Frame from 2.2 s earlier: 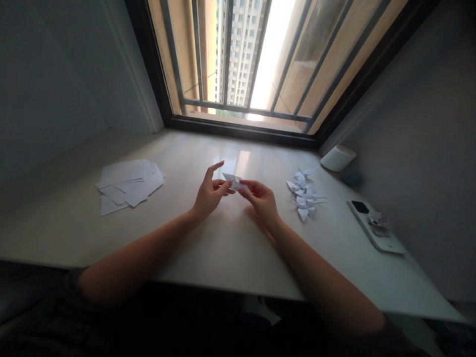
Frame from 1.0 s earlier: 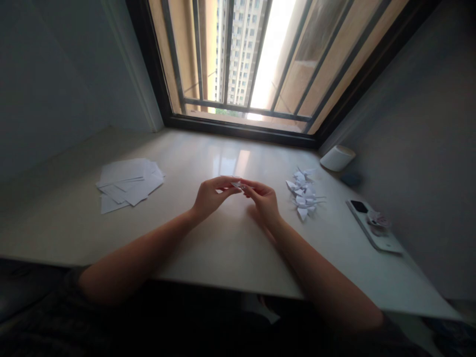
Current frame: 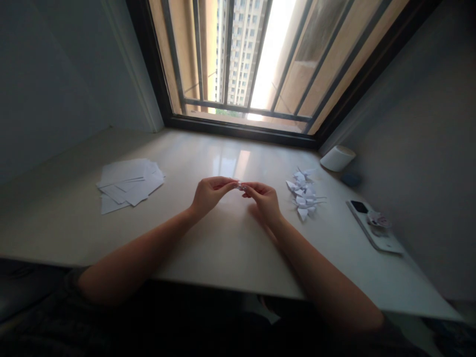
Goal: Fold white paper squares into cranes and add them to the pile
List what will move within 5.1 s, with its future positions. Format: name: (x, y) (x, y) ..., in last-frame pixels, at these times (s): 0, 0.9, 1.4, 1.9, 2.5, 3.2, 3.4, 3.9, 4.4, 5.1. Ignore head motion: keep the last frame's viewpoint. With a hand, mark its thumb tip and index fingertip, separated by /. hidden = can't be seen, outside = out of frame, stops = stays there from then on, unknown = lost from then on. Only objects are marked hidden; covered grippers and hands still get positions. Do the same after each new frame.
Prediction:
left hand: (237, 185)/(238, 182) (236, 184)/(235, 184) (236, 183)/(235, 184) (235, 183)/(233, 182) (233, 180)/(233, 180) (234, 182)/(225, 180) (235, 184)/(226, 182) (239, 188)/(229, 172) (237, 186)/(230, 172) (232, 179)/(223, 168)

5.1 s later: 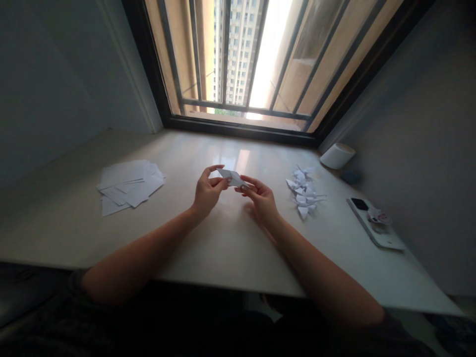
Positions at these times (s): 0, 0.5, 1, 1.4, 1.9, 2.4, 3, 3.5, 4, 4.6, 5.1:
left hand: (232, 179)/(223, 168) (232, 180)/(224, 166) (229, 179)/(228, 168) (229, 178)/(224, 163) (235, 184)/(238, 177) (237, 185)/(238, 182) stops
right hand: (241, 187)/(241, 177) (247, 184)/(241, 177) (243, 186)/(241, 192) (246, 182)/(244, 182) (243, 187)/(243, 176) (242, 187)/(241, 183) stops

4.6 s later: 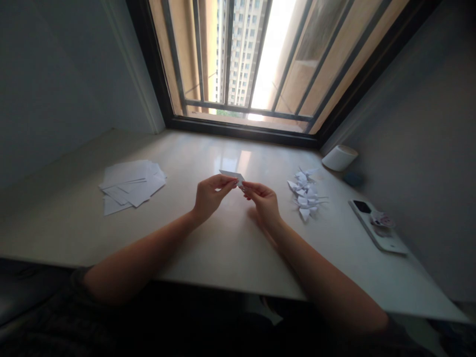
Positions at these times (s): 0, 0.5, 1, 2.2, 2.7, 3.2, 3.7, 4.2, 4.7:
partly folded white paper crane: (237, 178) (237, 178) (238, 180) (233, 178) (234, 180) (238, 179) (238, 180) (236, 180) (239, 188)
left hand: (237, 183)/(237, 181) (237, 185)/(236, 181) (236, 183)/(234, 179) (234, 179)/(223, 174) (236, 184)/(226, 170) (239, 188)/(237, 182) (239, 186)/(238, 189) (234, 182)/(237, 189) (235, 185)/(233, 193)
right hand: (243, 189)/(244, 183) (244, 189)/(245, 183) (244, 189)/(245, 183) (243, 188)/(242, 181) (243, 187)/(240, 188) (244, 187)/(241, 190) (242, 188)/(239, 192) (241, 189)/(240, 194) (243, 188)/(248, 185)

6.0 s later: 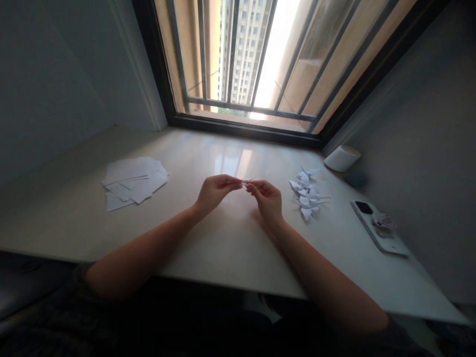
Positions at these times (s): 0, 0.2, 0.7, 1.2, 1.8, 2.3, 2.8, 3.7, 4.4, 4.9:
left hand: (242, 186)/(241, 183) (241, 185)/(241, 183) (241, 185)/(240, 183) (241, 186)/(241, 176) stops

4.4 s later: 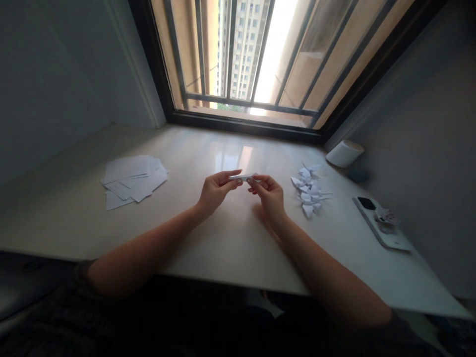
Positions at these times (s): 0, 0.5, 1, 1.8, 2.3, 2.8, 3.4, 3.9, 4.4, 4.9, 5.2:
partly folded white paper crane: (245, 178) (245, 178) (246, 179) (249, 180) (249, 179) (254, 182) (257, 181) (258, 180) (247, 177) (236, 172) (237, 176)
left hand: (242, 182)/(241, 171) (238, 181)/(241, 170) (234, 178)/(239, 166) (245, 189)/(243, 186) (246, 187)/(244, 190) (247, 189)/(243, 193) (246, 188)/(238, 194) (246, 191)/(236, 195) (238, 176)/(240, 181) (237, 176)/(236, 177) (239, 184)/(239, 182)
right hand: (250, 181)/(254, 180) (251, 180)/(255, 179) (253, 179)/(255, 178) (248, 183)/(256, 169) (252, 179)/(260, 165) (247, 182)/(245, 187) (250, 180)/(249, 184) (251, 180)/(250, 181) (244, 182)/(247, 162) (243, 177)/(242, 172) (245, 177)/(242, 174)

